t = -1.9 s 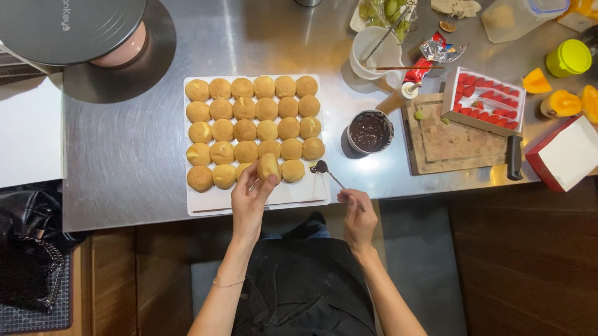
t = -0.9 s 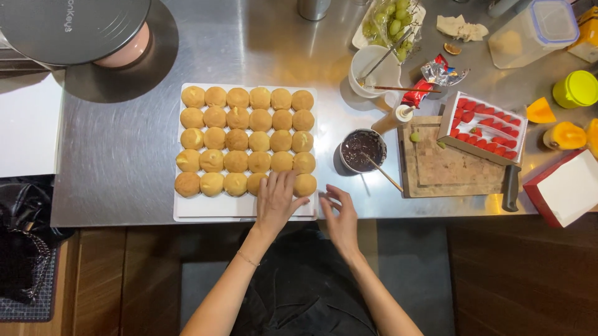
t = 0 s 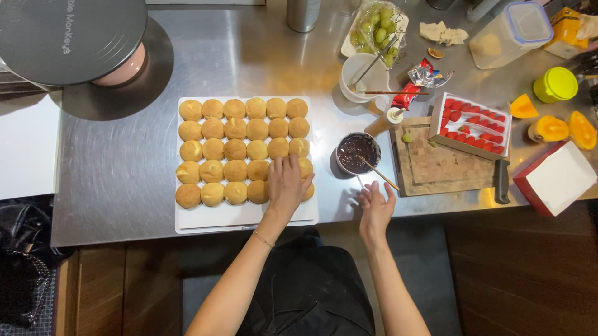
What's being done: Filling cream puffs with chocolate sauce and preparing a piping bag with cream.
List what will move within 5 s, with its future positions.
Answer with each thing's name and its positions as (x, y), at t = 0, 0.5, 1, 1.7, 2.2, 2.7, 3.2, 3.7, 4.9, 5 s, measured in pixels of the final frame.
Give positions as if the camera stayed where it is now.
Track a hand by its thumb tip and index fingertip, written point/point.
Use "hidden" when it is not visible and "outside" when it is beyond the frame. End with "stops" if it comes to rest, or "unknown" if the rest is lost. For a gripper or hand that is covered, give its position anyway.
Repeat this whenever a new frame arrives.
round golden cream puff: (304, 168) (304, 167) (313, 164) (213, 168) (222, 162) (273, 157) (292, 164) stops
long metal spoon: (377, 172) (361, 171) (379, 171) (298, 175) (301, 173) (322, 175) (368, 171) (379, 167) (365, 156) (354, 164)
left hand: (314, 175)/(294, 159) (310, 176)/(297, 157) (322, 171)/(305, 152) (196, 167)/(219, 159) (227, 168)/(227, 152) (286, 163)/(262, 152) (301, 172)/(284, 152) (273, 157)/(264, 152) (302, 151)/(286, 129) (301, 151)/(287, 130)
right hand: (375, 185)/(379, 182) (369, 181)/(367, 177) (408, 189)/(397, 185) (317, 187)/(314, 185) (316, 188)/(314, 185) (356, 191)/(343, 189) (400, 186)/(384, 182) (314, 175)/(314, 170) (383, 165)/(376, 161) (366, 172)/(364, 166)

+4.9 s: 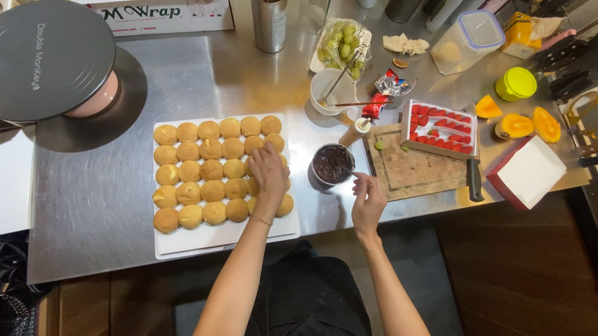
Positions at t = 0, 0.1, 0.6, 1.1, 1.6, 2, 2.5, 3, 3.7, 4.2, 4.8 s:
round golden cream puff: (280, 162) (280, 162) (254, 149) (212, 163) (228, 160) (239, 156) (266, 153) (281, 159) (284, 165) stops
round golden cream puff: (275, 142) (275, 142) (275, 142) (275, 142) (275, 142) (275, 142) (275, 142) (275, 142) (280, 143) (282, 139) (218, 144)
long metal spoon: (348, 170) (338, 179) (352, 176) (301, 163) (292, 167) (296, 167) (324, 163) (360, 173) (343, 186) (362, 186) (291, 154)
left hand: (288, 170)/(271, 150) (287, 170)/(272, 150) (257, 141)/(255, 140) (217, 166)/(212, 153) (237, 165)/(218, 149) (245, 160)/(235, 148) (278, 160)/(251, 144) (288, 168)/(269, 142) (290, 148)/(268, 129) (290, 144)/(272, 129) (205, 140)/(221, 138)
right hand: (365, 177)/(359, 174) (349, 185)/(347, 180) (382, 188)/(371, 184) (339, 174)/(328, 173) (300, 181)/(299, 176) (306, 179)/(305, 176) (362, 169)/(347, 170) (395, 189)/(379, 185) (350, 197)/(348, 192) (387, 202)/(379, 199) (301, 164)/(300, 162)

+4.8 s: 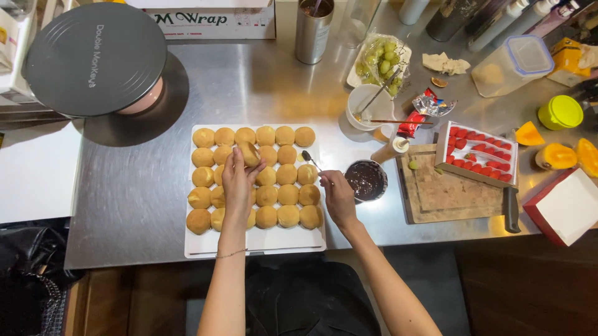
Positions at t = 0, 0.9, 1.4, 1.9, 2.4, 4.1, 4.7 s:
round golden cream puff: (249, 154) (255, 172) (244, 192) (232, 202) (231, 203) (324, 148) (307, 149)
long metal spoon: (316, 165) (372, 169) (395, 199) stops
left hand: (236, 150)/(250, 148) (235, 168)/(265, 163) (223, 191)/(255, 183) (212, 202)/(244, 193) (210, 203)/(242, 194) (334, 147)/(316, 138) (174, 176)/(170, 170)
right hand: (325, 176)/(324, 174) (410, 191)/(395, 186) (375, 204)/(366, 199) (307, 167)/(304, 156) (306, 167)/(303, 159) outside/(540, 331) (309, 149)/(324, 135)

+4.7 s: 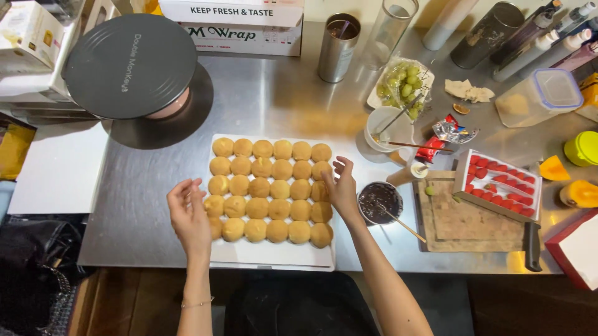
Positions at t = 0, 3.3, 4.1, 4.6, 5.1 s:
right hand: (324, 171)/(339, 159) (430, 307)/(420, 301) outside outside outside

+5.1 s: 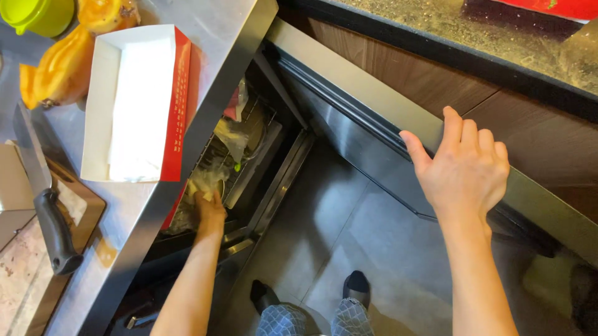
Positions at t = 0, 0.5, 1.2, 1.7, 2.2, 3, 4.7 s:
steel fridge door: (411, 154) (423, 169) (423, 169) (423, 169) (423, 169) hidden hidden
piping bag with cream: (206, 183) (270, 251) (583, 169) (501, 211) (419, 295) outside outside
left hand: (196, 192)/(199, 186) (274, 289)/(263, 275) (219, 195)/(221, 192) unknown
right hand: (406, 134)/(453, 115) (295, 261)/(311, 238) (545, 194)/(557, 152) (485, 230)/(490, 201) (408, 325)/(405, 275) outside outside

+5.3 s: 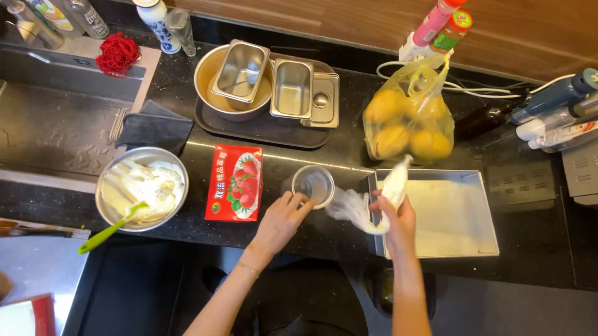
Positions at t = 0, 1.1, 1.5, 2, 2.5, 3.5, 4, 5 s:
piping bag with cream: (392, 191) (332, 150) (339, 155) (323, 163) (315, 184) (312, 175) stops
green spatula: (110, 230) (110, 230) (110, 230) (110, 230) (110, 230) (131, 204) (184, 173) (182, 211)
left hand: (296, 219)/(311, 202) (323, 143)/(319, 138) (301, 156)/(298, 151) (258, 156)/(270, 158) (282, 172)/(293, 170) (132, 231)/(135, 222) (127, 210)/(126, 197) (130, 218)/(127, 205)
right hand: (379, 200)/(380, 193) (355, 165)/(334, 172) (385, 138)/(375, 140) (380, 154)/(372, 155) (348, 178)/(342, 178) (115, 230)/(106, 223) (199, 189)/(194, 179) (191, 213)/(194, 214)

